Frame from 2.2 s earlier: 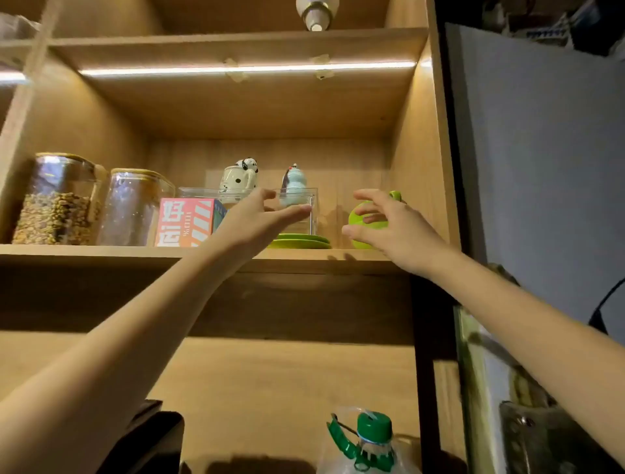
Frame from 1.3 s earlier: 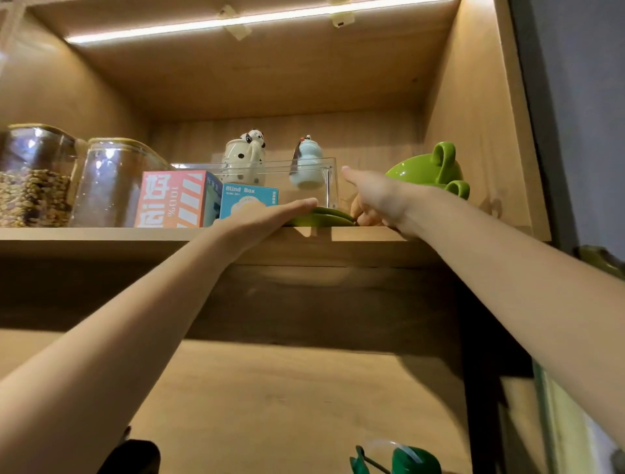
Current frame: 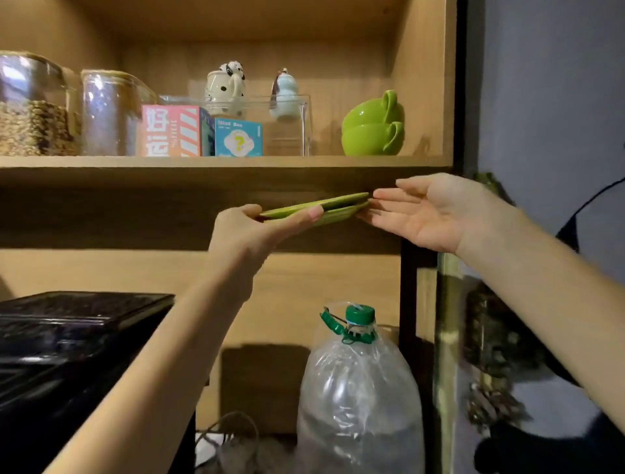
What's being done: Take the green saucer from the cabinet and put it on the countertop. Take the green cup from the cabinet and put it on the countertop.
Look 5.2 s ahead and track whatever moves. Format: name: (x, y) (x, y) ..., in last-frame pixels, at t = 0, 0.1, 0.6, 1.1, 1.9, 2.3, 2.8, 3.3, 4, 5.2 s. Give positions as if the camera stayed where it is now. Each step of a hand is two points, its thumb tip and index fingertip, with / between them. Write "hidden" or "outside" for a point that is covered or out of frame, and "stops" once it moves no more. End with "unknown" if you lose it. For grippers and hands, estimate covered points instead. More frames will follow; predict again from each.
green saucer: (314, 204) (312, 254) outside outside outside outside outside stops
green saucer: (327, 215) (321, 270) outside hidden hidden hidden outside stops
green cup: (369, 113) (369, 113) (369, 113) (369, 113) (369, 113) (369, 113) (369, 113) (369, 113) (369, 113) (376, 93)
green cup: (371, 140) (371, 140) (371, 140) (371, 140) (371, 140) (371, 140) (371, 140) (371, 140) (371, 140) (377, 128)
left hand: (331, 207)/(289, 209) (322, 278)/(280, 244) outside outside outside outside outside (380, 299)/(370, 272) (388, 140)/(356, 90) (391, 122)/(370, 123)
right hand: (390, 186)/(367, 196) (386, 246)/(371, 246) outside outside outside outside outside (371, 286)/(364, 259) (405, 104)/(406, 94) (420, 67)/(408, 100)

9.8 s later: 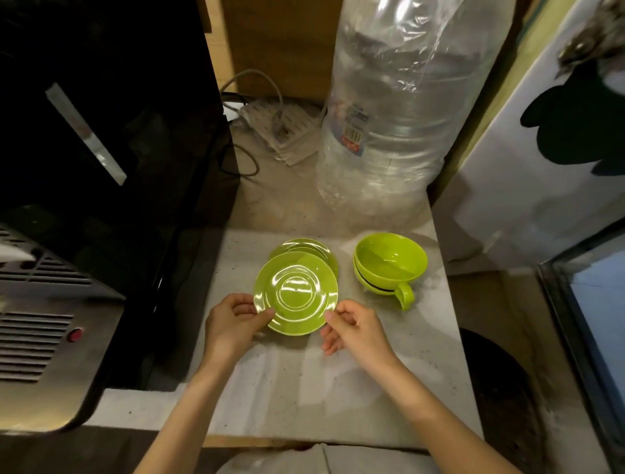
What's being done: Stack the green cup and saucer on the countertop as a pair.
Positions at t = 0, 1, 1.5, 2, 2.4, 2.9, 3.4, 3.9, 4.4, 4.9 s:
green saucer: (296, 292) (299, 344) (297, 352) stops
green cup: (391, 257) (391, 257) (391, 257) (391, 257) (388, 255) (320, 239) (304, 254) stops
green cup: (384, 284) (384, 284) (384, 284) (384, 284) (384, 284) (384, 284) (384, 284) (384, 284) (384, 284) (391, 261)
left hand: (274, 312)/(259, 304) (266, 362)/(262, 367) (294, 334)/(283, 333) (373, 262)/(352, 248) (374, 266)/(359, 252) (304, 260)/(289, 241) (291, 274)/(270, 255) (289, 279)/(273, 261) (372, 273)/(379, 282) (369, 276)/(364, 269)
right hand: (325, 312)/(329, 324) (330, 366)/(332, 378) (370, 338)/(370, 347) (405, 280)/(400, 292) (402, 282)/(394, 294) (335, 274)/(330, 284) (320, 284)/(316, 299) (318, 289)/(320, 294) (409, 268)/(404, 270) (400, 288)/(398, 297)

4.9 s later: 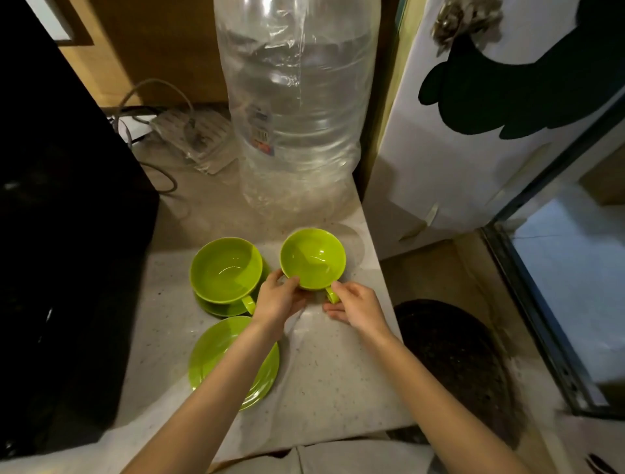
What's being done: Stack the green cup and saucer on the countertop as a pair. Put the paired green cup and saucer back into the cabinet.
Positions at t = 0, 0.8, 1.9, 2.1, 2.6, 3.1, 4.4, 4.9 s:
green saucer: (230, 362) (230, 362) (230, 362) (230, 362) (246, 381) (244, 386) hidden hidden
green cup: (312, 258) (276, 270) (220, 371) (220, 373) (227, 362) (226, 365) hidden hidden
left hand: (298, 275)/(296, 269) (262, 287)/(261, 277) (211, 395)/(209, 378) (214, 394)/(211, 378) (191, 389)/(198, 389) (201, 401)/(200, 389) unknown
right hand: (330, 281)/(329, 291) (305, 300)/(297, 310) (259, 392)/(255, 398) (257, 394)/(257, 398) (278, 349)/(275, 348) (276, 367)/(274, 363) unknown

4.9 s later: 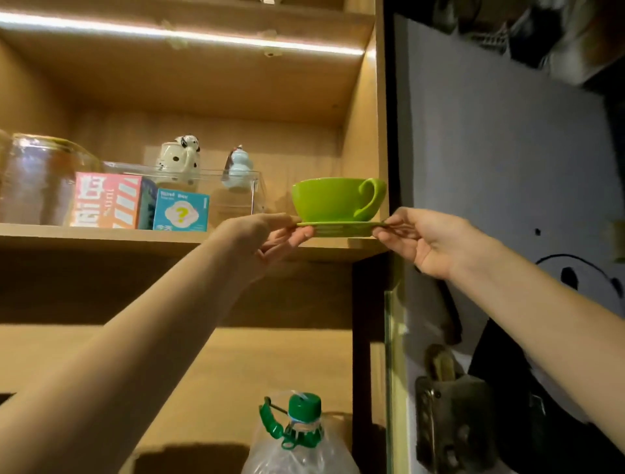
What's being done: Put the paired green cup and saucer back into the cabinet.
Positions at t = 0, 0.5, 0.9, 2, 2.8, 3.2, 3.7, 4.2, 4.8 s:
green cup: (337, 200) (341, 205) (335, 212) (333, 218) stops
right hand: (384, 226)/(384, 225) (375, 224)/(372, 224) (374, 230)/(370, 237) (357, 255)/(358, 220) (351, 296)/(347, 256) outside outside outside outside

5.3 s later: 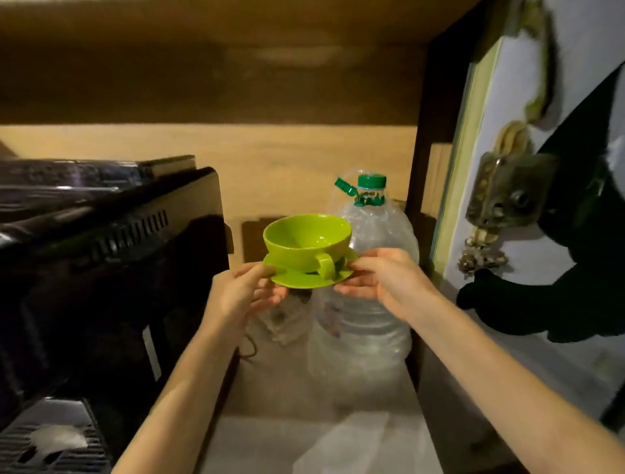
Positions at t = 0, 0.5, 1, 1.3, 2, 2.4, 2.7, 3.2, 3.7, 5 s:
green saucer: (308, 276) (332, 21) outside outside outside outside outside outside outside outside
green cup: (307, 242) outside outside outside outside outside outside outside outside outside
left hand: (275, 265)/(280, 269) (283, 44)/(288, 51) outside outside outside outside (311, 4)/outside outside outside (333, 26)/outside
right hand: (347, 266)/(340, 261) (380, 56)/(378, 44) outside outside outside outside (342, 2)/outside (332, 12)/outside (335, 12)/outside outside

